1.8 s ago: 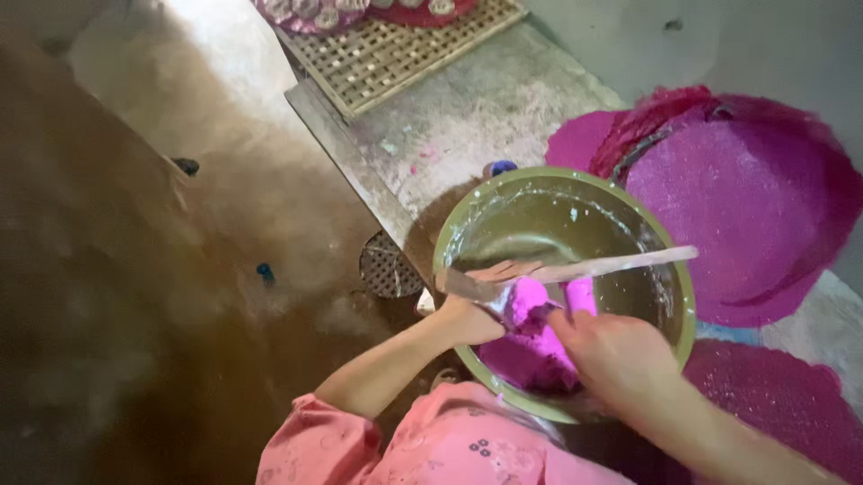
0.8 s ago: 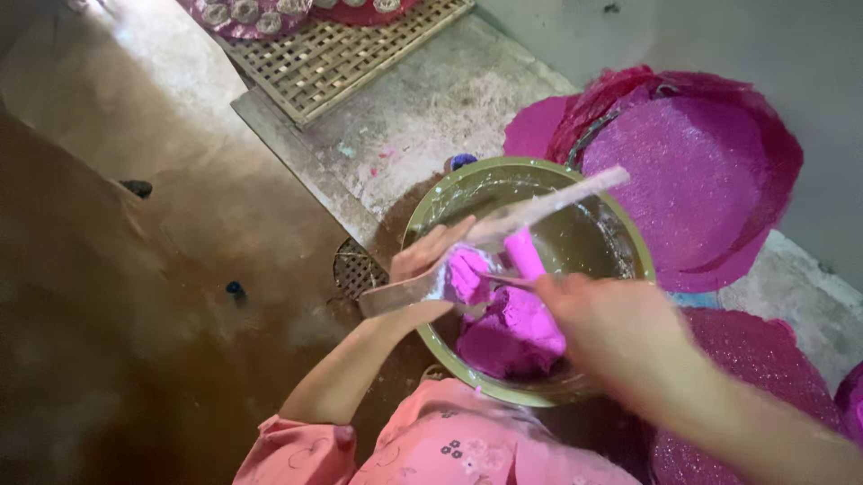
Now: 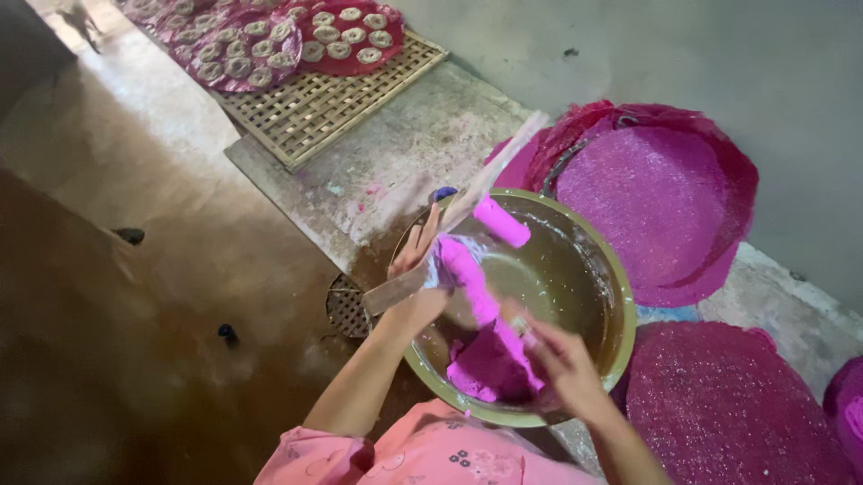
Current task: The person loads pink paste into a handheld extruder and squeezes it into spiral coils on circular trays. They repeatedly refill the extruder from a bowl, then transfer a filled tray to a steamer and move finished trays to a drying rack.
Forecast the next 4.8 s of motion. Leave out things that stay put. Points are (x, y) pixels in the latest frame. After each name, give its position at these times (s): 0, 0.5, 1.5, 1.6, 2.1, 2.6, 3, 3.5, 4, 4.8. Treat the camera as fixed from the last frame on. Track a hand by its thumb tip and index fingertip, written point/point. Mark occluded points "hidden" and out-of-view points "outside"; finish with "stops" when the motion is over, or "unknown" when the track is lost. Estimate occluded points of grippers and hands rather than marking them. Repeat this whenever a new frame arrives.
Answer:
wooden handheld extruder press: (448, 256) (424, 220) outside outside outside outside outside outside (813, 482) (772, 436)
flat metal knife: (507, 315) (475, 349) (483, 367) stops
left hand: (455, 268)/(450, 229) (443, 246)/(437, 222) outside outside outside/(844, 453) (689, 385)/(706, 390) (700, 372)/(719, 382) (704, 366)/(751, 386) (693, 462)/(678, 424) (651, 318)/(688, 337)
right hand: (526, 336)/(512, 308) (514, 368)/(503, 343) outside outside outside outside outside outside outside (816, 466)/outside

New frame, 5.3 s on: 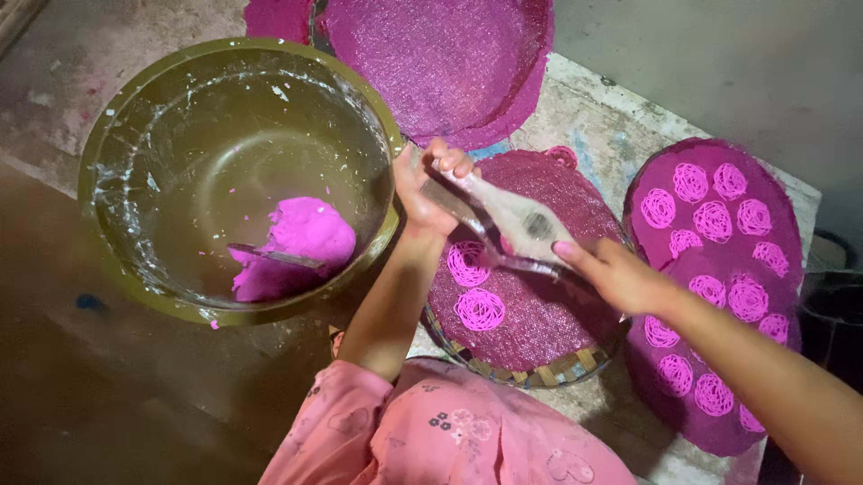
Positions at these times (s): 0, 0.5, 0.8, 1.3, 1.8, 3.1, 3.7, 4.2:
wooden handheld extruder press: (523, 229) (528, 223) (588, 224) (629, 283) (536, 258) (499, 215) (533, 215) (514, 176)
round woven tray with dark pink mesh liner: (526, 272) (526, 272) (526, 272) (526, 272) (509, 284) (517, 288) stops
left hand: (404, 142)/(435, 156) (452, 195)/(480, 217) (437, 242)/(442, 206) (404, 206)/(405, 181) (430, 180)/(453, 161) (417, 116)/(451, 136) (443, 210)/(452, 181) (433, 68)/(454, 99)
right hand: (559, 247)/(567, 278) (566, 245)/(550, 247) (618, 262)/(587, 271) (647, 337)/(613, 313) (569, 298)/(528, 322) (531, 241)/(533, 271) (554, 244)/(546, 252) (542, 203)/(551, 244)

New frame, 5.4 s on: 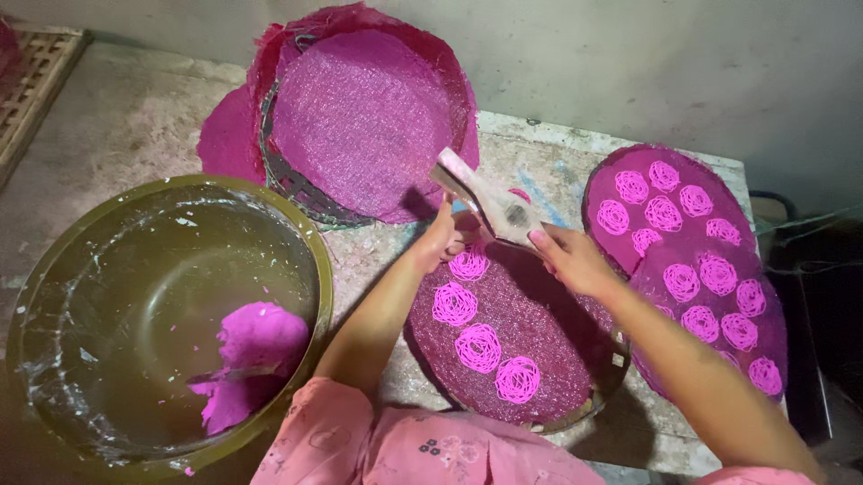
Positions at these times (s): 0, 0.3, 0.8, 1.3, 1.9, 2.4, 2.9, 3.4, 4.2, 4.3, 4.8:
wooden handheld extruder press: (507, 216) (533, 208) (526, 213) (529, 217) (552, 220) (601, 223) (542, 363) outside (105, 357) (50, 369) (38, 391)
flat metal knife: (236, 375) (236, 375) (236, 375) (236, 375) (236, 375) (236, 375) (236, 375) (236, 375) (236, 375) (212, 367) (232, 331)
left hand: (453, 185)/(485, 211) (458, 223)/(457, 199) (443, 139)/(468, 164) (450, 140)/(470, 164) (505, 183)/(540, 221) (500, 232)/(506, 209) (515, 377)/(533, 315) outside (136, 392)/(145, 370) (89, 390)/(85, 371) (80, 377)/(55, 365)
right hand: (534, 234)/(536, 254) (567, 233)/(567, 260) (558, 227)/(561, 238) (558, 226)/(556, 237) (590, 234)/(591, 261) (635, 255)/(610, 280) (563, 409)/(566, 384) outside (209, 308)/(176, 278) (234, 356)/(229, 335) (254, 325)/(261, 321)

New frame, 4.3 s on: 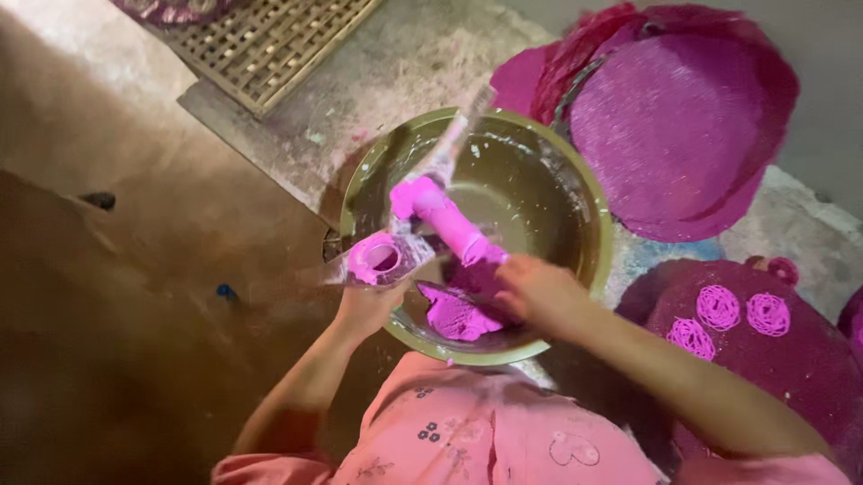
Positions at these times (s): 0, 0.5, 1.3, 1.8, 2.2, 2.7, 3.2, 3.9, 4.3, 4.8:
wooden handheld extruder press: (398, 242) (383, 255) (382, 224) (456, 241) (438, 220) (425, 216) (435, 187) (451, 246) (450, 239) (387, 206)
flat metal knife: (465, 296) (471, 270) (514, 279) (509, 248) (504, 222) (489, 235) (485, 198) hidden hidden hidden
left hand: (416, 273)/(417, 256) (411, 259)/(403, 241) (395, 228)/(373, 191) (458, 259)/(464, 219) (439, 231)/(435, 195) (441, 224)/(437, 196) (446, 202)/(424, 158) (462, 256)/(465, 232) (464, 265)/(469, 219) (420, 235)/(418, 206)
right hand: (503, 300)/(506, 280) (507, 278)/(511, 276) (541, 289)/(524, 274) (488, 277)/(486, 255) (590, 256)/(561, 225) (549, 256)/(536, 233) (525, 242)/(512, 211) (507, 278)/(500, 261) (502, 272)/(497, 255) (517, 309)/(507, 267)

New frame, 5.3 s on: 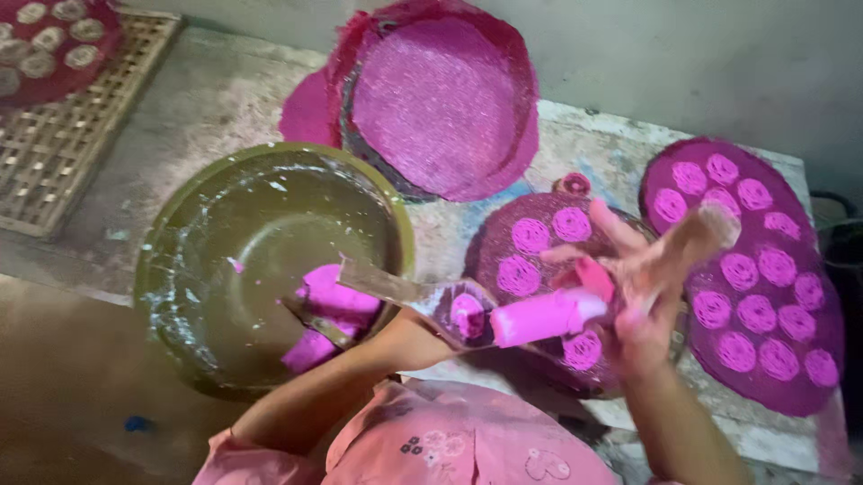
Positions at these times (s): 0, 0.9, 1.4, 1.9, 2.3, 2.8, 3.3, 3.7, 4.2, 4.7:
wooden handheld extruder press: (506, 317) (659, 291) (652, 261) (613, 256) (615, 248) (627, 239) (657, 254) (661, 288) (651, 281) (663, 279)
left hand: (477, 342)/(484, 310) (621, 321)/(640, 265) (558, 202)/(578, 184) (530, 183)/(539, 186) (531, 177)/(542, 178) (573, 187)/(590, 208) (580, 254)/(589, 228) (565, 203)/(581, 214) (561, 199)/(576, 209) (596, 217)/(625, 230)
right hand: (633, 318)/(631, 221) (731, 325)/(664, 315) (702, 288)/(660, 314) (662, 271)/(635, 310) (657, 266)/(637, 310) (673, 261)/(654, 299) (703, 284)/(669, 313) (702, 313)/(692, 360) (692, 305)/(691, 354) (712, 304)/(700, 341)

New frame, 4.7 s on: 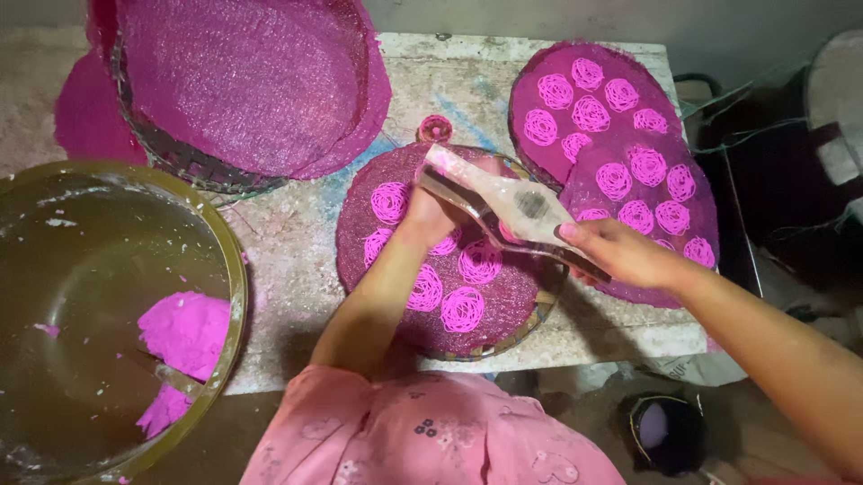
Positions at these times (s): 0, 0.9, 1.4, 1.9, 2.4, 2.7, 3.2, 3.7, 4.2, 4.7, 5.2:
wooden handheld extruder press: (520, 210) (573, 228) (561, 209) (570, 205) (587, 189) (535, 204) (500, 173) (505, 159) (515, 149) (500, 133) (482, 121)
left hand: (445, 158)/(478, 166) (461, 139)/(489, 162) (457, 129)/(480, 155) (469, 136)/(505, 146) (524, 212)/(526, 174) (420, 133)/(469, 120) (384, 109)/(412, 135) (391, 99)/(421, 118) (456, 151)/(459, 152) (411, 54)/(427, 79) (406, 49)/(414, 78)
right hand: (565, 227)/(567, 265) (610, 245)/(607, 296) (598, 231)/(608, 270) (608, 225)/(615, 261) (623, 217)/(620, 243) (583, 218)/(578, 260) (533, 181)/(554, 208) (543, 167)/(550, 177) (552, 167)/(555, 178) (536, 143)/(543, 156) (519, 128)/(523, 137)

